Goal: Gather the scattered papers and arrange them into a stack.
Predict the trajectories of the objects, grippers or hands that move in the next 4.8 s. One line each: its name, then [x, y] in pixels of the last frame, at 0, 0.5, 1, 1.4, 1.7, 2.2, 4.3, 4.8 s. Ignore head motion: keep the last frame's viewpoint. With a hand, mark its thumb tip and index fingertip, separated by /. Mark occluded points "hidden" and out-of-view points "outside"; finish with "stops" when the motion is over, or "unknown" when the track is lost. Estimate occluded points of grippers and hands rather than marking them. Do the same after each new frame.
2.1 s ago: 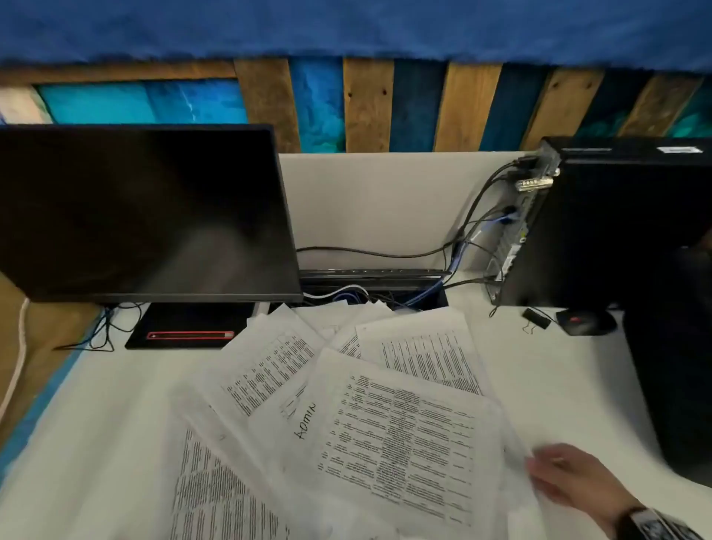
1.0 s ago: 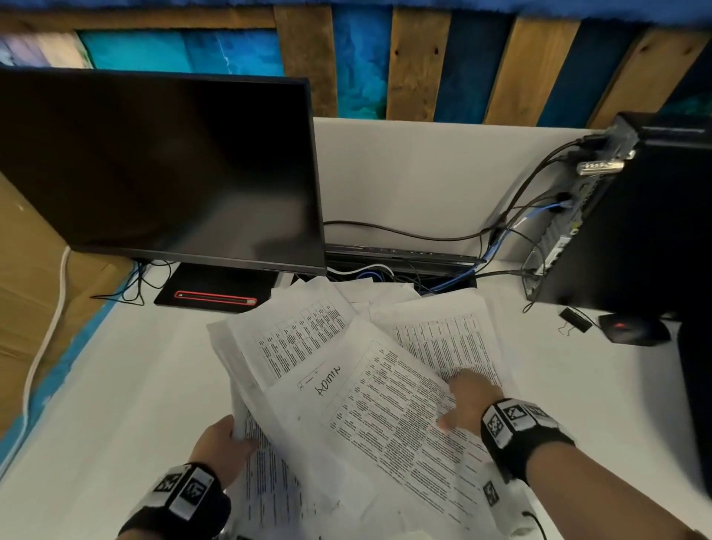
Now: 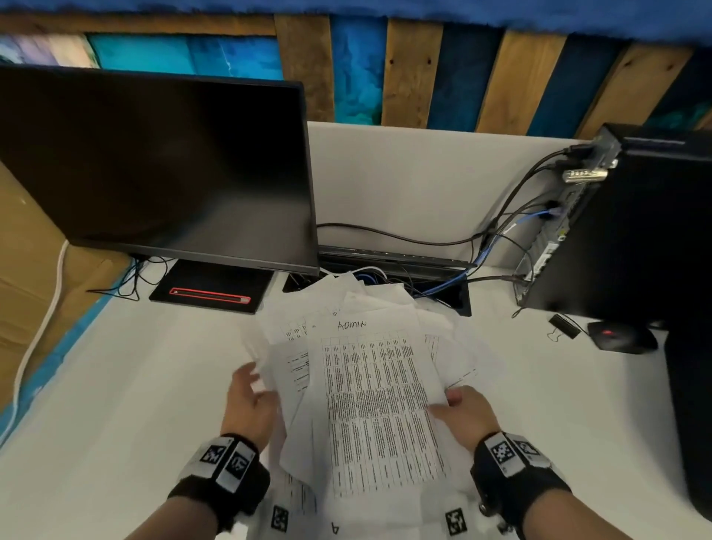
stack of white printed papers: [367, 401] [381, 405] [366, 394] [372, 408] [383, 387] [412, 239] hidden hidden
left hand: [272, 393]/[263, 369] [275, 412]/[278, 412] [311, 377]/[290, 381] [323, 439]/[314, 406] [336, 431]/[323, 394] [339, 297]/[329, 265] unknown
right hand: [429, 408]/[436, 407] [462, 425]/[471, 407] [417, 394]/[424, 391] [458, 408]/[464, 404] [458, 402]/[443, 414] [489, 300]/[500, 342] unknown

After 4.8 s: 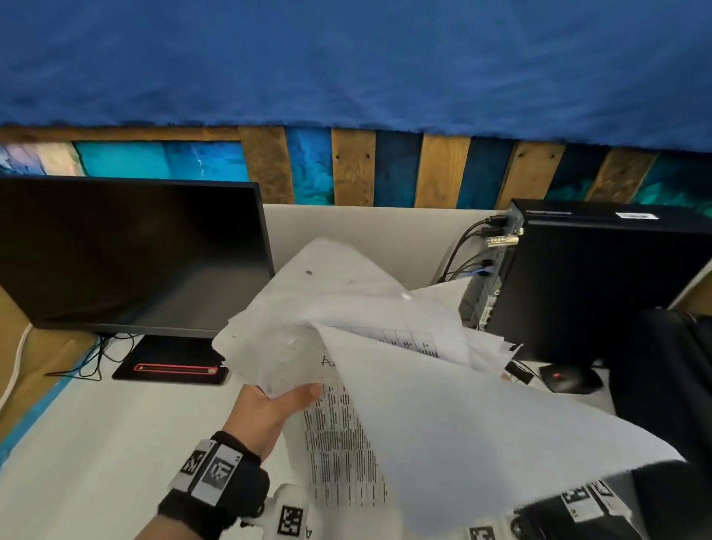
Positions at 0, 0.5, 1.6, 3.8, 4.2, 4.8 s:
stack of white printed papers: hidden hidden [383, 329] [370, 341] [355, 358] [374, 345]

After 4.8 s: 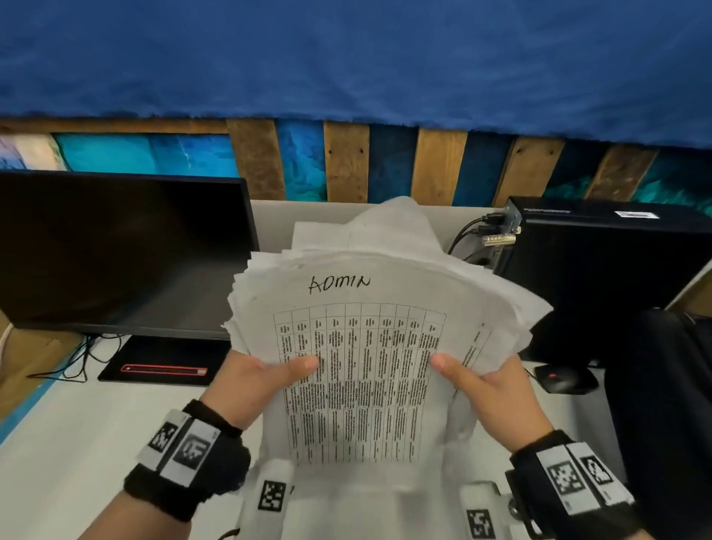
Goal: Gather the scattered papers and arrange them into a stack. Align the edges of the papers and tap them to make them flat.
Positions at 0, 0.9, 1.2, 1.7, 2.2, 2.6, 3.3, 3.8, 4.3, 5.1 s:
stack of white printed papers: [365, 351] [382, 366] [383, 378] [380, 378] [386, 376] [396, 375] [389, 377] [383, 382] [385, 380] [373, 398]
left hand: [319, 367]/[312, 322] [333, 339]/[325, 309] [316, 316]/[322, 302] [299, 294]/[310, 299] [352, 307]/[360, 285] [405, 320]/[414, 327] [342, 357]/[291, 285] [347, 359]/[338, 337] [329, 346]/[330, 329] [285, 362]/[293, 353]
right hand: [436, 364]/[436, 334] [437, 365]/[443, 330] [439, 395]/[450, 355] [419, 388]/[424, 341] [416, 385]/[416, 342] [416, 388]/[417, 358] [441, 360]/[437, 341] [428, 390]/[428, 349] [429, 402]/[430, 395] [462, 400]/[464, 354]

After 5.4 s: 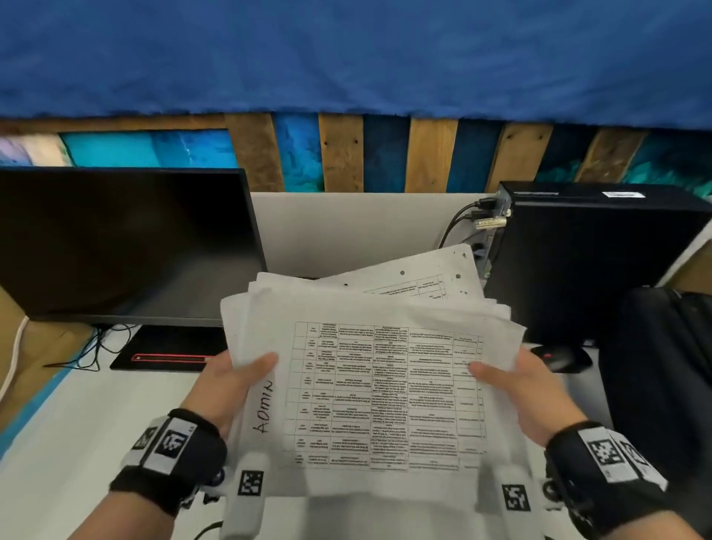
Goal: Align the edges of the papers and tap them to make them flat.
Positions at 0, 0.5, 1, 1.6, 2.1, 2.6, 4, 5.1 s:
stack of white printed papers: [376, 390] [377, 371] [383, 387] [380, 391] [381, 394] [382, 395] [391, 375] [382, 394]
left hand: [273, 357]/[282, 344] [311, 386]/[299, 366] [297, 375]/[285, 362] [273, 359]/[287, 371] [269, 344]/[288, 366] [280, 343]/[289, 356] [302, 382]/[285, 369] [302, 388]/[292, 379]
right hand: [467, 366]/[462, 339] [445, 400]/[456, 375] [471, 363]/[477, 351] [474, 365]/[478, 366] [499, 370]/[487, 374] [493, 362]/[488, 381] [493, 396]/[498, 385] [461, 386]/[470, 382]

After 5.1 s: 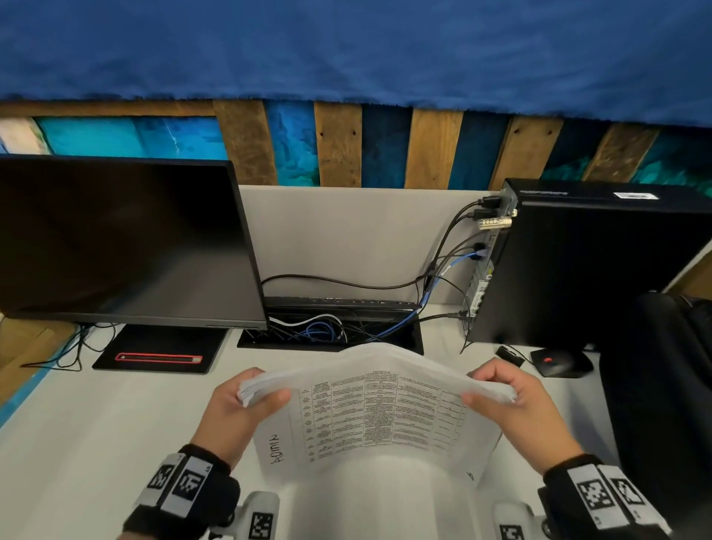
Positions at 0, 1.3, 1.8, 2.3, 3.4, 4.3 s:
stack of white printed papers: [378, 406] [360, 367] [380, 326] [374, 370] [379, 375] [376, 380]
left hand: [292, 401]/[282, 388] [266, 346]/[253, 335] [331, 312]/[335, 287] [331, 333]/[331, 312] [315, 304]/[304, 301] [336, 328]/[332, 295]
right hand: [461, 399]/[471, 395] [416, 337]/[404, 329] [425, 347]/[427, 311] [426, 330]/[432, 331] [444, 308]/[434, 315] [450, 312]/[443, 314]

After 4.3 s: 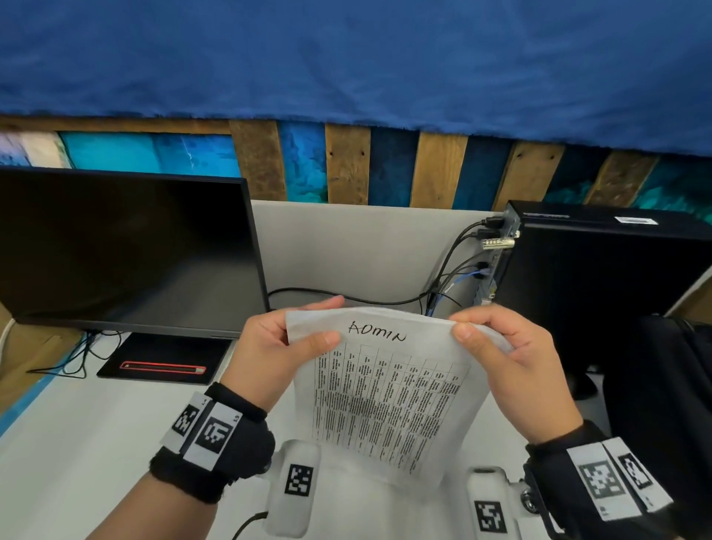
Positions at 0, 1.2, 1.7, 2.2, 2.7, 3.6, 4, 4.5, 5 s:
stack of white printed papers: [380, 395] [386, 398] [385, 414] [386, 407] [390, 406] [394, 411] [387, 400] [386, 409] [386, 397]
left hand: [342, 343]/[339, 310] [337, 350]/[351, 343] [307, 320]/[325, 310] [313, 312]/[326, 292] [307, 308]/[323, 311] [332, 322]/[325, 299] [349, 339]/[335, 305] [347, 348]/[351, 334] [325, 316]/[351, 328]
right hand: [454, 330]/[448, 332] [434, 366]/[429, 339] [461, 334]/[430, 327] [475, 321]/[440, 318] [458, 342]/[448, 323] [470, 341]/[457, 321] [462, 339]/[454, 325] [460, 344]/[445, 348] [455, 326]/[437, 344]

